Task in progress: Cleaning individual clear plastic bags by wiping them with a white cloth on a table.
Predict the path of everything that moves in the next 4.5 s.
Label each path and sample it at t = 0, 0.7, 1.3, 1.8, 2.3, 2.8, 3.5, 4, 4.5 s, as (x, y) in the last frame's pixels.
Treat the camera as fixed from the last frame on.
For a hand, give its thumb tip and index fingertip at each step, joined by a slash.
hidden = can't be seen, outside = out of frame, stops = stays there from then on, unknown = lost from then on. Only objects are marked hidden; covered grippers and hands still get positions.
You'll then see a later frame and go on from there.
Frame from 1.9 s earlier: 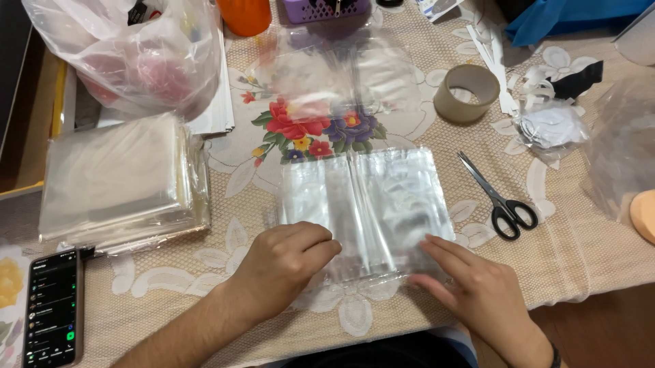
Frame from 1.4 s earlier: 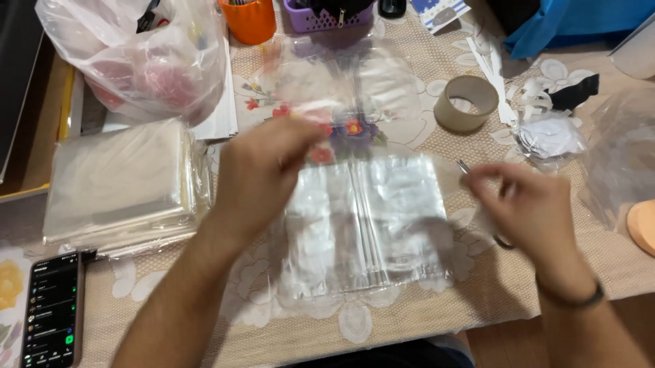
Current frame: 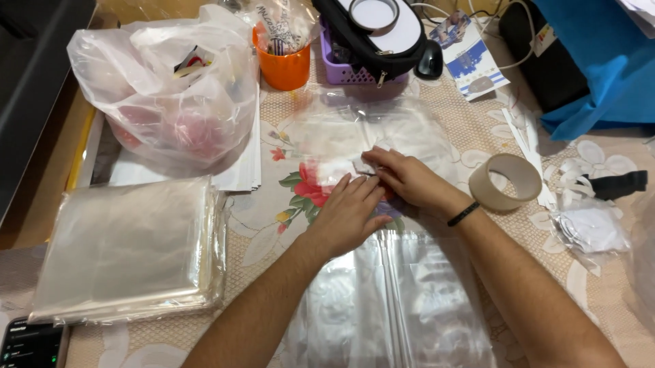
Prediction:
white cloth: (363, 166) (376, 171) (386, 120) (354, 117) (339, 93) (422, 151) (452, 140) (439, 120) (381, 352)
left hand: (394, 219)/(385, 190) (384, 209)/(383, 190) (386, 214)/(381, 189) (387, 219)/(380, 194) (385, 209)/(390, 178) (344, 179)/(341, 158) (344, 178)/(336, 160) (339, 174)/(336, 149) outside
right hand: (380, 173)/(365, 156) (392, 187)/(371, 167) (395, 149)/(372, 134) (371, 127)/(349, 120) (351, 112)/(332, 96) (402, 170)/(401, 145) (437, 167)/(452, 141) (434, 146)/(439, 118) outside/(380, 346)

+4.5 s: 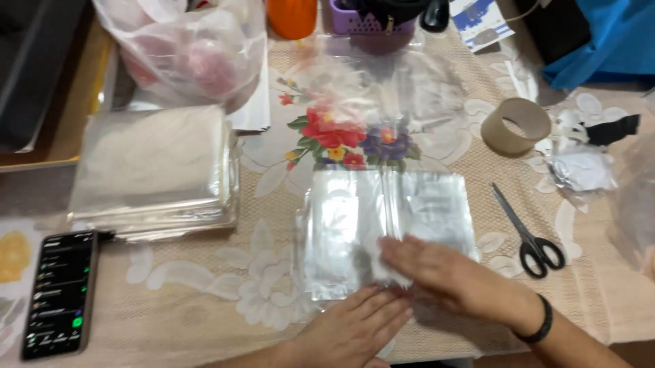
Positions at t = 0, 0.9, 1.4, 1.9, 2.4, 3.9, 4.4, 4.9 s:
white cloth: (383, 262) (348, 176) (311, 327) (410, 203) (418, 254) (367, 250) (375, 276) (312, 188)
left hand: outside/(409, 310) (328, 237)/(348, 216) (327, 228)/(341, 197) (352, 270)/(362, 224) (349, 272)/(363, 226) (343, 225)/(355, 210) (352, 305)/(366, 268) (342, 335)/(359, 293)
right hand: (408, 291)/(383, 255) (382, 208)/(351, 186) (360, 357)/(316, 351) (384, 248)/(386, 210) (366, 306)/(370, 259) (397, 271)/(380, 241) (406, 279)/(381, 250) (347, 198)/(305, 182)

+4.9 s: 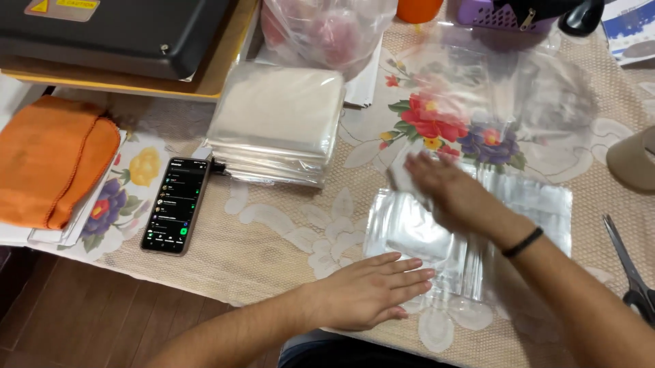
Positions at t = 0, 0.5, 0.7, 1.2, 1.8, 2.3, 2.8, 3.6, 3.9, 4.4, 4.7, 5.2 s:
white cloth: (404, 172) (582, 198) (588, 204) (597, 221) outside outside (634, 206) (442, 84) (470, 39) (480, 103) (569, 69) (557, 84)
clear plastic bag: (471, 235) (473, 235) (476, 236) (479, 235) (514, 166) (485, 115) (515, 100) (497, 94) stops
left hand: (407, 317)/(430, 283) (397, 285)/(413, 267) (388, 277)/(423, 268) (390, 262)/(395, 264) (547, 108)/(546, 110) (486, 56)/(484, 59) (537, 171)/(521, 127) (503, 168)/(485, 134) (502, 169)/(485, 129) (505, 175)/(482, 126) (505, 176)/(480, 129) (512, 171)/(484, 127)
right hand: (437, 190)/(401, 164) (609, 200)/(601, 183) (618, 200)/(608, 185) (616, 214)/(607, 194) outside outside outside (455, 86)/(446, 88) (473, 37)/(469, 37) (485, 122)/(475, 100) (561, 94)/(560, 69) (536, 99)/(547, 80)

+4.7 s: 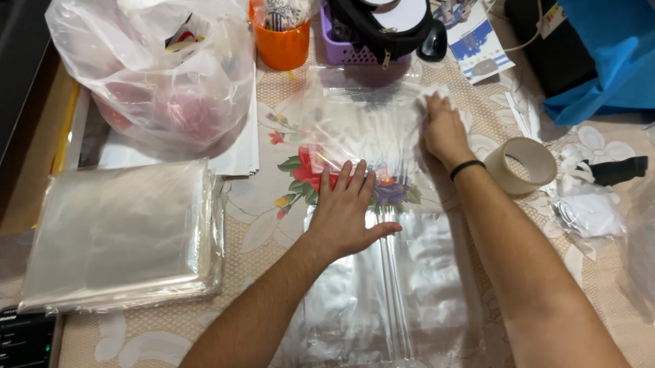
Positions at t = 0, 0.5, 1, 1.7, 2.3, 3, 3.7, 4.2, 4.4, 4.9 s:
white cloth: (434, 98) (429, 111) (364, 114) (480, 232) (357, 225) (376, 267) (386, 287) (402, 318) (456, 303) (440, 289)
left hand: (403, 229)/(372, 177) (407, 225)/(375, 175) (404, 226)/(372, 176) (382, 310)/(391, 281) outside/(412, 351) (378, 287)/(387, 282) (387, 313)/(390, 265) (379, 308)/(389, 259) (380, 309)/(387, 256) outside/(363, 321)
right hand: (434, 122)/(427, 98) (416, 128)/(421, 107) (373, 134)/(352, 106) (507, 252)/(488, 213) (366, 224)/(358, 200) (412, 278)/(379, 262) (401, 330)/(387, 288) (423, 353)/(411, 359) (470, 340)/(441, 313) (459, 316)/(432, 300)

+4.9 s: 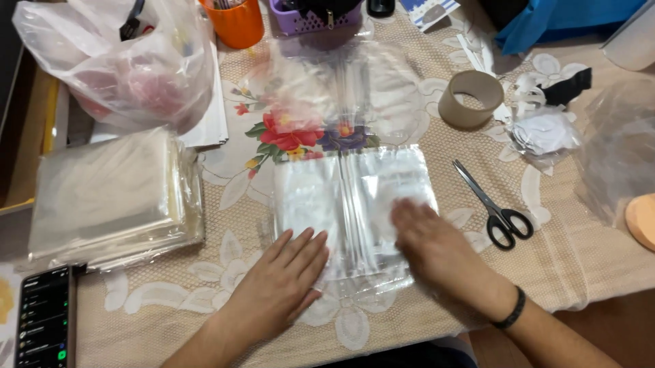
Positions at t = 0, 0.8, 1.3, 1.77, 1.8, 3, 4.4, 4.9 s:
white cloth: (399, 217) (469, 223) (469, 223) (469, 223) (469, 223) (469, 223) (300, 57) (291, 62)
clear plastic bag: (353, 213) (353, 218) (349, 217) (357, 210) (357, 209) (350, 101) (345, 91) (345, 91)
left hand: (321, 294)/(328, 250) (283, 277)/(289, 284) (316, 235)/(313, 237) (331, 196)/(321, 189) (329, 191)/(319, 183) (342, 128)/(345, 119) (370, 151)/(346, 124) (362, 149)/(348, 126)
right hand: (416, 237)/(393, 227) (401, 289)/(400, 262) (391, 295)/(405, 254) (426, 249)/(425, 234) (431, 243)/(430, 230) (419, 139)/(426, 108) (309, 55)/(296, 49) (305, 66)/(290, 60)

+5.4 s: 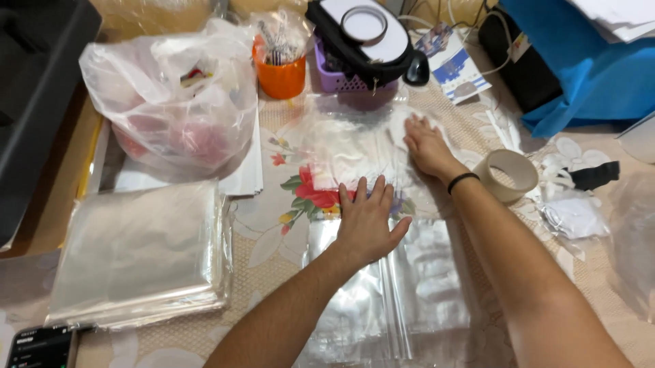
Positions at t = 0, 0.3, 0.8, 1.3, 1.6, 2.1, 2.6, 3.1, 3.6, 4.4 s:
white cloth: (405, 127) (379, 145) (332, 165) (329, 91) (399, 168) (413, 274) (377, 259) (310, 271) (398, 256) (389, 266)
left hand: (409, 218)/(389, 188) (412, 218)/(389, 187) (410, 224)/(390, 183) (413, 222)/(391, 184) (400, 210)/(379, 166) (420, 214)/(390, 219) outside/(382, 315) outside/(384, 314) outside/(388, 317) (376, 293)/(382, 285)
right hand: (404, 137)/(404, 119) (382, 170)/(371, 146) (347, 181)/(330, 162) (336, 119)/(331, 86) (411, 185)/(391, 156) (435, 304)/(415, 269) (356, 308)/(335, 267) (335, 315)/(303, 269) (407, 322)/(392, 254) (375, 324)/(372, 275)

